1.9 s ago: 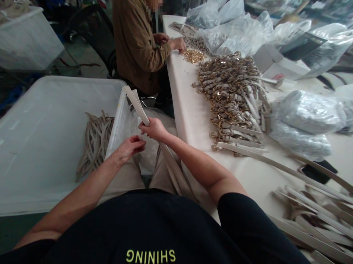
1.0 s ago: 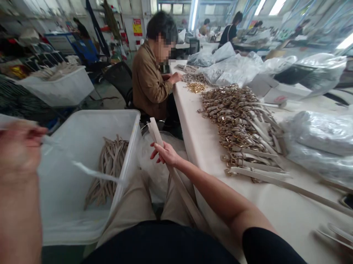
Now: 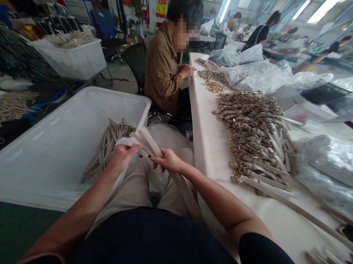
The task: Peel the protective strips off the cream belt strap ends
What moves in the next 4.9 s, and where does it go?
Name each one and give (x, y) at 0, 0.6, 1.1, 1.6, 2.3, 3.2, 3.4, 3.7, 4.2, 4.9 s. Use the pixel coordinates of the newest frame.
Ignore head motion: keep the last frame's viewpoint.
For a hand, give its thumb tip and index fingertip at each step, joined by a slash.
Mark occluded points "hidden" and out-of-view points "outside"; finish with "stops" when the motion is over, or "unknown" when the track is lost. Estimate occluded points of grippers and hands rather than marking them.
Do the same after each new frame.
bundle of cream belt straps: (174, 172) (176, 167) (173, 171) (174, 173) (174, 168) (174, 168) (171, 169) (173, 169) (171, 169) (180, 161)
clear plastic sleeve: (122, 143) (127, 148) (126, 148) (128, 153) (125, 144) (128, 147) (124, 144) (129, 146) (141, 148) (139, 150)
left hand: (143, 147)/(138, 145) (137, 142)/(137, 145) (136, 141)/(135, 145) (147, 149)/(146, 153) (147, 152)/(144, 151) (147, 151)/(145, 150) (149, 153)/(148, 151) (147, 151)/(145, 150) (151, 152)/(149, 150) (151, 156)/(149, 154)
right hand: (151, 159)/(150, 159) (157, 148)/(153, 154) (152, 159)/(152, 162) (151, 159)/(154, 165) (154, 159)/(156, 165) (157, 157)/(159, 166) (156, 156)/(159, 165) (157, 158)/(160, 166) (157, 155)/(158, 163) (163, 144)/(158, 142)

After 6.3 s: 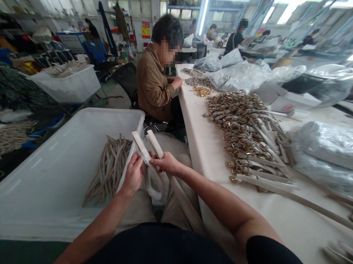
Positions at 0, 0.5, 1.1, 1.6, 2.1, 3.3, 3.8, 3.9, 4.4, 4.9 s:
bundle of cream belt straps: (172, 179) (177, 174) (183, 166) (180, 167) (197, 162) (195, 154) (195, 158) (194, 157) (181, 176) (176, 171)
clear plastic sleeve: (152, 183) (145, 176) (144, 190) (83, 192) (64, 135) hidden hidden hidden hidden hidden
cream belt strap: (150, 176) (145, 173) (152, 174) (87, 195) (64, 135) hidden hidden hidden hidden hidden
clear plastic sleeve: hidden hidden hidden hidden hidden hidden (151, 160) (150, 159) (150, 171) (157, 162)
left hand: (143, 155)/(145, 151) (149, 157)/(150, 161) (154, 179)/(152, 185) (74, 185)/(88, 180) (64, 134)/(68, 137) (164, 161)/(164, 164) (155, 165)/(154, 167) (153, 162)/(152, 163) (154, 159)/(151, 157) (164, 181)/(162, 178)
right hand: (149, 163)/(150, 161) (152, 150)/(154, 149) (164, 141)/(167, 145) (165, 141)/(166, 144) (193, 123)/(190, 128) (189, 125)/(185, 130) (186, 126)/(184, 131) (186, 126)/(185, 131) (148, 153)/(155, 158) (155, 149)/(159, 151)

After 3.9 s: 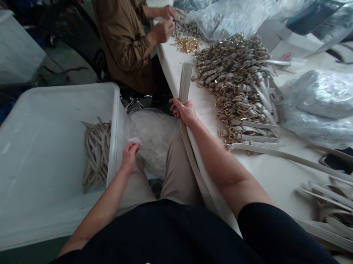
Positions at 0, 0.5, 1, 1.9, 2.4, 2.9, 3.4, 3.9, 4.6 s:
bundle of cream belt straps: (184, 132) (172, 156) (166, 151) (167, 151) (162, 163) (159, 166) (158, 162) (157, 168) (158, 164)
clear plastic sleeve: (135, 142) (134, 158) (142, 146) (140, 147) outside (85, 159) (96, 157) (89, 157) (86, 158)
left hand: (139, 145)/(138, 146) (136, 144)/(133, 142) (154, 164)/(152, 160) (151, 166)/(148, 167) outside (90, 150)/(92, 154) (94, 150)/(98, 155) (88, 151)/(88, 156) (90, 153)/(89, 156)
right hand: (171, 96)/(170, 103) (127, 138)/(137, 142) (137, 131)/(142, 133) (140, 124)/(143, 127) (126, 141)/(129, 148) (125, 166)/(132, 171) (124, 147)/(129, 151) (123, 165)/(131, 167) (130, 165)/(138, 166)

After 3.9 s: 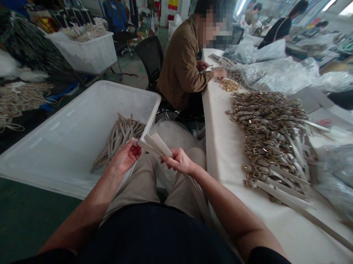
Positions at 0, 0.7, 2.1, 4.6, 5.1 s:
clear plastic sleeve: (133, 142) (131, 142) (136, 149) hidden hidden
left hand: (134, 138)/(134, 142) (134, 140)/(135, 141) (153, 152)/(148, 152) unknown
right hand: (161, 158)/(162, 164) (162, 161)/(166, 165) (163, 155)/(166, 162) (161, 154)/(158, 149) unknown

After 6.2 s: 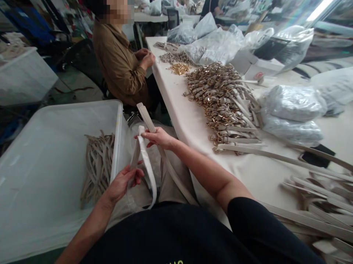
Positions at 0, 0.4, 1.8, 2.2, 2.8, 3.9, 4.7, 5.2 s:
bundle of cream belt straps: (164, 155) (163, 159) (180, 142) (178, 139) (178, 139) (157, 171) (159, 162) (160, 164)
clear plastic sleeve: (145, 191) (144, 168) (84, 153) hidden hidden hidden hidden hidden
cream belt strap: (150, 176) (145, 166) (84, 153) hidden hidden hidden hidden hidden
clear plastic sleeve: hidden hidden hidden hidden hidden (124, 167) (135, 157) (135, 159)
left hand: (137, 170)/(141, 164) (141, 149)/(144, 152) (94, 131)/(92, 126) (157, 155)/(155, 154) (145, 156)/(146, 159) (122, 166)/(129, 158) unknown
right hand: (138, 135)/(142, 136) (133, 143)/(137, 146) (174, 105)/(169, 111) (172, 107)/(167, 114) (169, 107)/(166, 114) (126, 151)/(125, 164) (135, 140)/(134, 143) (133, 147)/(132, 151)

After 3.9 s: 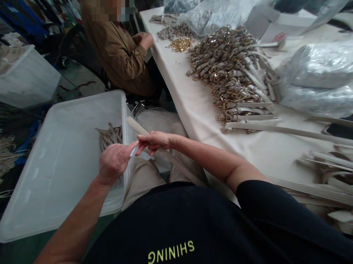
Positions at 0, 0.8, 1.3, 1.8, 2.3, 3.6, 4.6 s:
bundle of cream belt straps: (165, 154) (166, 145) (168, 147) (167, 154) (164, 154) (169, 147) (168, 148)
clear plastic sleeve: (134, 151) (142, 142) (143, 144) (26, 164) (105, 151) (101, 153) (119, 150)
right hand: (134, 137)/(134, 148) (140, 125)/(141, 129) (139, 133)/(140, 137) (134, 142)/(138, 153) (135, 154)/(141, 160) (144, 153)/(145, 154) (148, 151)/(152, 154)

